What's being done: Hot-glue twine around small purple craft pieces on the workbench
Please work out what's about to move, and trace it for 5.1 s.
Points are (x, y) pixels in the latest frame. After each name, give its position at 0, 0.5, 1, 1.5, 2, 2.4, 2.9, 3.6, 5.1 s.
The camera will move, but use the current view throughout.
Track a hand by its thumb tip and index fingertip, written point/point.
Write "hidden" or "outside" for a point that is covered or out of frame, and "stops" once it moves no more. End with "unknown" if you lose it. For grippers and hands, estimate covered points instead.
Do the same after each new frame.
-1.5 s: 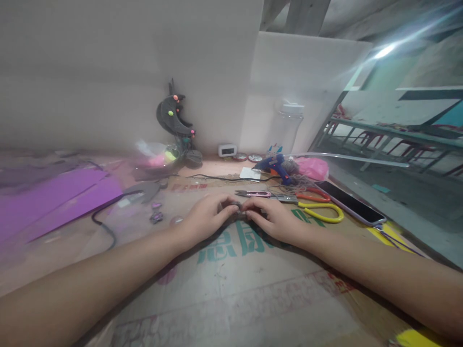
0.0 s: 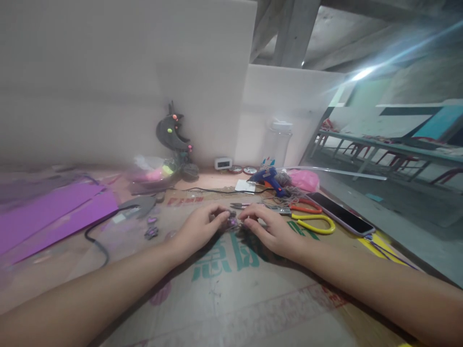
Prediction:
blue hot glue gun: (267, 178) (267, 178) (267, 178) (264, 177) (268, 173) (270, 170) (264, 199) (262, 209) (260, 209)
twine-wrapped purple craft piece: (232, 214) (230, 212) (231, 211) (230, 209) (230, 210) (231, 211) (229, 209) (225, 207) (225, 209)
left hand: (229, 213)/(232, 218) (228, 211)/(229, 214) (228, 211)/(229, 214) (228, 212)/(228, 212) (228, 213)/(228, 212) (228, 213)/(228, 213) (226, 209)/(226, 211) (222, 207)/(224, 204) (223, 209)/(224, 207)
right hand: (247, 221)/(239, 223) (265, 189)/(265, 190) (279, 182)/(282, 173) (267, 183)/(271, 180) (269, 182)/(272, 185) (270, 180)/(265, 183) (257, 206)/(258, 212) (254, 216)/(258, 216) (254, 215)/(252, 211)

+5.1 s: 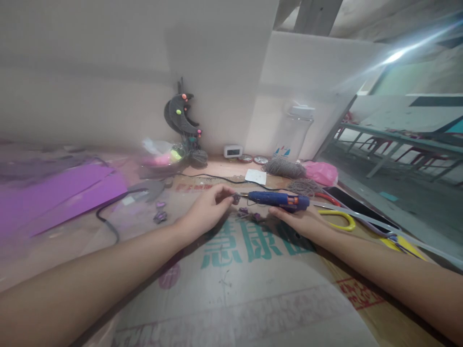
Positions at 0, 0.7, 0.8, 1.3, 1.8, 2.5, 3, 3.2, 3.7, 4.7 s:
blue hot glue gun: (279, 200) (280, 200) (280, 200) (281, 201) (280, 201) (280, 204) (294, 183) (286, 168) (272, 168) (273, 168)
right hand: (267, 206)/(264, 202) (268, 207)/(264, 201) (268, 208)/(264, 202) (268, 208)/(264, 203) (268, 208)/(264, 204) (267, 211)/(274, 212) (283, 189)/(281, 201) (278, 172)/(276, 180) (269, 172)/(274, 175) (254, 217)/(253, 216)

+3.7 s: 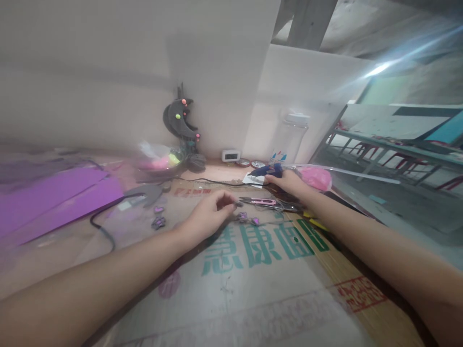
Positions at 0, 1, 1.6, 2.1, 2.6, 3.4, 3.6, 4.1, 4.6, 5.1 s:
twine-wrapped purple craft piece: (238, 204) (237, 201) (240, 204) (248, 211) (230, 191) (252, 222) (253, 221) (250, 214) (249, 213) (248, 217)
left hand: (237, 206)/(237, 204) (236, 203)/(235, 203) (237, 207)/(236, 208) (248, 214)/(246, 217) (230, 195)/(229, 197) (250, 228)/(248, 232) (251, 227)/(249, 231) (249, 217)/(247, 222) stops
right hand: (266, 177)/(271, 180) (253, 221)/(252, 221) (260, 217)/(248, 216) (267, 211)/(257, 215) (274, 198)/(266, 200) (267, 211)/(250, 213) (260, 214)/(251, 214) (266, 207)/(262, 209) (265, 207)/(264, 210) (264, 214)/(260, 211)

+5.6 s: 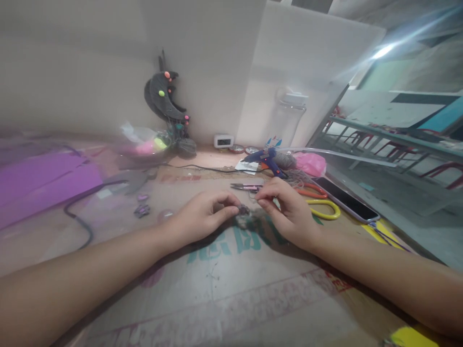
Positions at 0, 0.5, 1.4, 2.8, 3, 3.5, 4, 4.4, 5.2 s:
twine-wrapped purple craft piece: (243, 209) (243, 208) (242, 208) (241, 205) (232, 192) (240, 203) stops
left hand: (238, 209)/(241, 213) (239, 209)/(240, 214) (240, 208)/(239, 213) (238, 206)/(239, 210) (231, 194)/(229, 199) (237, 204)/(236, 210) (235, 207)/(235, 212) (236, 207)/(236, 212) (236, 205)/(239, 210)
right hand: (261, 201)/(258, 202) (258, 205)/(251, 207) (259, 209)/(248, 212) (245, 209)/(247, 213) (254, 194)/(253, 196) (246, 208)/(236, 187) (250, 200)/(242, 201) (252, 204)/(247, 205) (248, 210)/(246, 192)

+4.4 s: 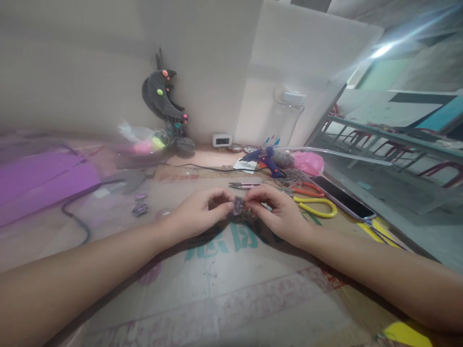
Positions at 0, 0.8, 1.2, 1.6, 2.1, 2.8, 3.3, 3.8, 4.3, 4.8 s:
left hand: (234, 205)/(233, 210) (234, 203)/(236, 209) (239, 208)/(240, 204) (236, 208)/(237, 212) (234, 209)/(239, 210) (233, 208)/(245, 184) (226, 188)/(218, 193) (228, 195)/(229, 200) (234, 202)/(226, 210) (234, 202)/(235, 204)
right hand: (249, 203)/(245, 204) (246, 209)/(243, 191) (242, 210)/(243, 210) (239, 214)/(241, 214) (240, 215)/(241, 214) (242, 206)/(242, 208) (243, 210)/(245, 209) (245, 209)/(246, 208) (247, 207)/(248, 207) (254, 189)/(257, 181)

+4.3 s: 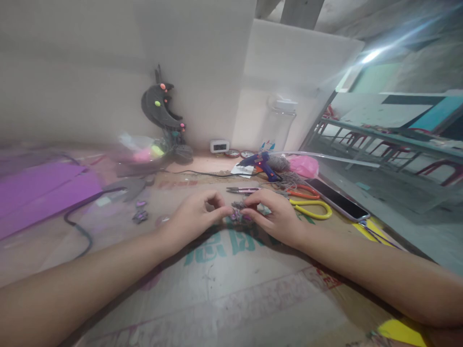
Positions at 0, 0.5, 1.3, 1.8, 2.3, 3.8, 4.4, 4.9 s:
pink thread snips: (245, 191) (245, 191) (255, 188) (251, 203) (252, 219) (256, 222) (256, 223) (258, 220)
twine-wrapped purple craft piece: (237, 209) (232, 212) (237, 213) (234, 208) (235, 211) (240, 218) stops
left hand: (231, 207)/(224, 215) (231, 207)/(232, 208) (230, 213)/(233, 215) (226, 204)/(227, 204) (223, 207)/(229, 208) (229, 220)/(235, 222) stops
right hand: (243, 211)/(245, 211) (250, 193)/(252, 186) (265, 176)/(254, 177) (246, 192)/(247, 197) (256, 213)/(257, 220) (258, 230)/(249, 216) (256, 231)/(248, 220) (258, 228)/(249, 214)

